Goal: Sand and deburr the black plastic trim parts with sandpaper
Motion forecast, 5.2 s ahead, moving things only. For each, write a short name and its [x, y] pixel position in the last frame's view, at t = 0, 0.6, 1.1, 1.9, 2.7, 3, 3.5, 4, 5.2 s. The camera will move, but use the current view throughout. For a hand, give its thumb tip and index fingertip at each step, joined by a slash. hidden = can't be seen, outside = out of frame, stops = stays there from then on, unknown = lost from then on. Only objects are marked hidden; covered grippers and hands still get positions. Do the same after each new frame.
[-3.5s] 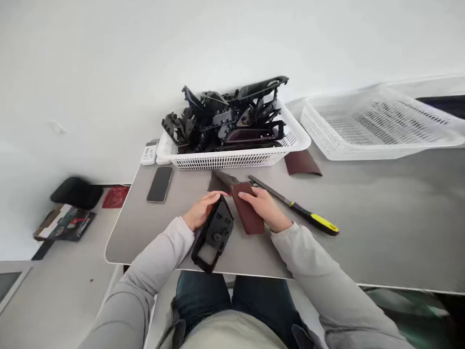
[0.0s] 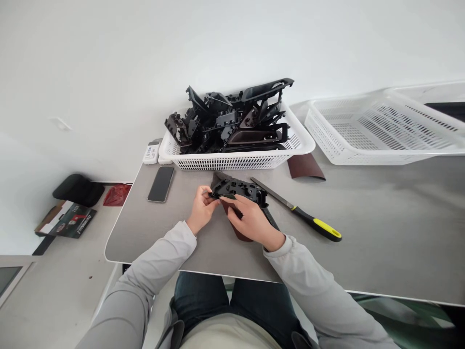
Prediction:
black plastic trim part: [239, 191] [230, 191] [227, 190] [223, 190] [211, 188] [209, 188] [213, 187] stops
reddish-brown folded sandpaper: [239, 219] [242, 218] [247, 215] [248, 216] [242, 221] [249, 223] [248, 222] [251, 227] [244, 228]
left hand: [224, 200]/[209, 193] [212, 189]/[206, 187] [212, 190]/[203, 184] [207, 184]/[210, 189] [229, 205]/[226, 202] [228, 204]/[226, 201] [225, 202]/[224, 199] [225, 201]/[223, 194] [223, 198]/[214, 190]
right hand: [231, 208]/[219, 199] [237, 203]/[237, 207] [242, 200]/[240, 203] [243, 198]/[242, 200] [235, 204]/[233, 204] [239, 206]/[237, 210] [240, 208]/[239, 212] [239, 211]/[235, 216] [232, 213]/[231, 219]

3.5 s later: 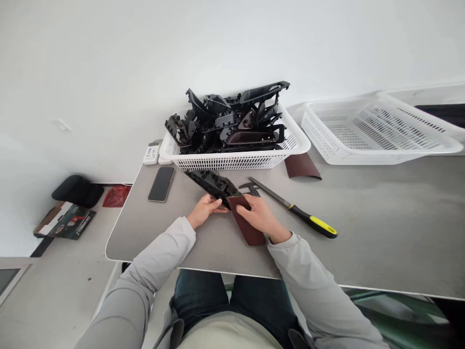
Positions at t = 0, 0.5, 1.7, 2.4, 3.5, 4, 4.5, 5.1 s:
left hand: [224, 200]/[223, 198] [224, 200]/[222, 194] [222, 197]/[213, 190] [220, 196]/[213, 189] [224, 200]/[216, 195] [220, 192]/[220, 195] [220, 193]/[219, 194] [224, 196]/[224, 194]
right hand: [239, 207]/[238, 210] [237, 209]/[234, 214] [231, 211]/[230, 217] [236, 202]/[233, 204] [233, 204]/[230, 206] [232, 206]/[229, 208] [231, 209]/[231, 212] [237, 203]/[234, 205]

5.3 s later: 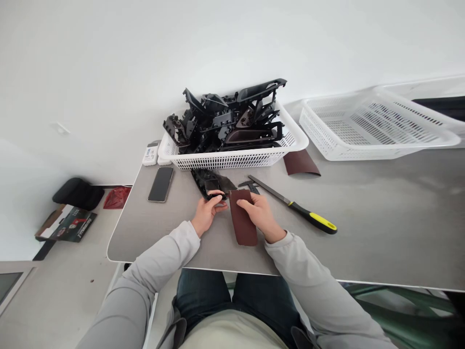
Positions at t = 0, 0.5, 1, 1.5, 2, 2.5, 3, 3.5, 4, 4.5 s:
black plastic trim part: [208, 182] [209, 182] [210, 182] [206, 184] [205, 184] [204, 184] [205, 184] [204, 185] [229, 187] [231, 187]
reddish-brown folded sandpaper: [243, 217] [241, 222] [242, 225] [241, 218] [239, 220] [237, 220] [239, 223] [244, 216] [250, 216] [253, 211]
left hand: [223, 196]/[222, 194] [219, 193]/[224, 194] [219, 193]/[223, 196] [219, 194]/[214, 195] [223, 196]/[221, 195] [219, 196]/[220, 194] [218, 193]/[220, 194] [223, 198]/[217, 198] [218, 210]/[222, 203] [219, 197]/[218, 194]
right hand: [238, 201]/[236, 203] [233, 208]/[233, 212] [234, 209]/[232, 212] [236, 201]/[234, 203] [233, 203]/[229, 205] [231, 203]/[227, 204] [230, 207]/[227, 209] [238, 199]/[235, 199] [245, 198]/[243, 197] [251, 195]/[250, 194]

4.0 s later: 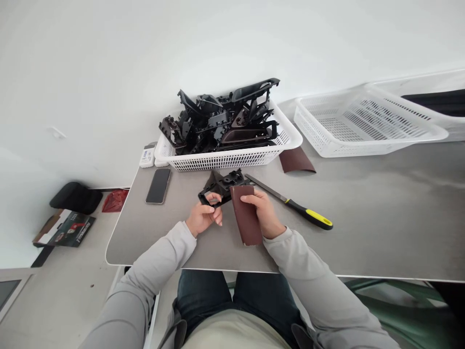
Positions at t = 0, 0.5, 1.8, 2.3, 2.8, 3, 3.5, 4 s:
reddish-brown folded sandpaper: [246, 215] [249, 210] [235, 219] [246, 208] [248, 208] [244, 213] [238, 217] [237, 221]
left hand: [215, 210]/[219, 202] [216, 197]/[215, 194] [217, 194]/[223, 196] [202, 185]/[208, 189] [211, 188]/[209, 195] [220, 196]/[219, 200] [216, 192]/[222, 195] [217, 194]/[225, 195]
right hand: [241, 197]/[239, 196] [247, 194]/[246, 193] [229, 206]/[233, 211] [244, 192]/[243, 192] [246, 191]/[243, 191] [240, 195]/[239, 196] [232, 202]/[229, 204] [230, 205]/[238, 211]

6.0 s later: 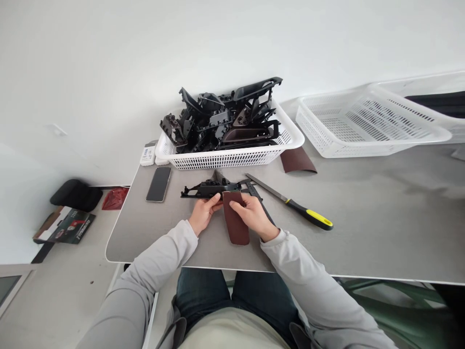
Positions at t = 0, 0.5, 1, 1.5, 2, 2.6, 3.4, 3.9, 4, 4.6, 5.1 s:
reddish-brown folded sandpaper: [235, 218] [238, 217] [243, 211] [242, 214] [240, 219] [244, 221] [243, 214] [237, 220] [237, 220] [242, 220] [245, 212]
right hand: [231, 202]/[228, 204] [232, 201]/[229, 204] [240, 194]/[237, 194] [237, 197]/[235, 198] [233, 203]/[230, 204] [233, 204]/[232, 206] [239, 197]/[236, 196] [232, 203]/[229, 206] [231, 204]/[230, 208] [234, 203]/[232, 206] [243, 194]/[240, 192]

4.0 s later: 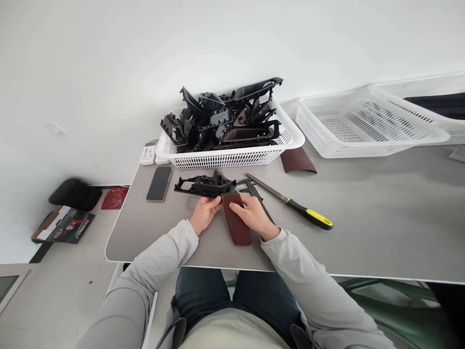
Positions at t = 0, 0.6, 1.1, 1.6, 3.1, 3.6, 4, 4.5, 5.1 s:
black plastic trim part: [205, 186] [209, 185] [216, 186] [211, 184] [214, 184] [214, 185] [209, 185] stops
reddish-brown folded sandpaper: [237, 219] [242, 220] [245, 211] [241, 214] [241, 213] [242, 215] [242, 218] [241, 220] [244, 217]
left hand: [223, 196]/[224, 195] [220, 194]/[221, 191] [218, 192]/[216, 193] [221, 196]/[216, 191] [215, 192]/[216, 191] [225, 200]/[223, 193] stops
right hand: [232, 204]/[230, 207] [234, 203]/[232, 205] [243, 193]/[240, 192] [237, 197]/[234, 198] [237, 196]/[234, 196] [236, 197]/[234, 198] [236, 200]/[234, 203] [234, 203]/[234, 207] [237, 200]/[236, 203]

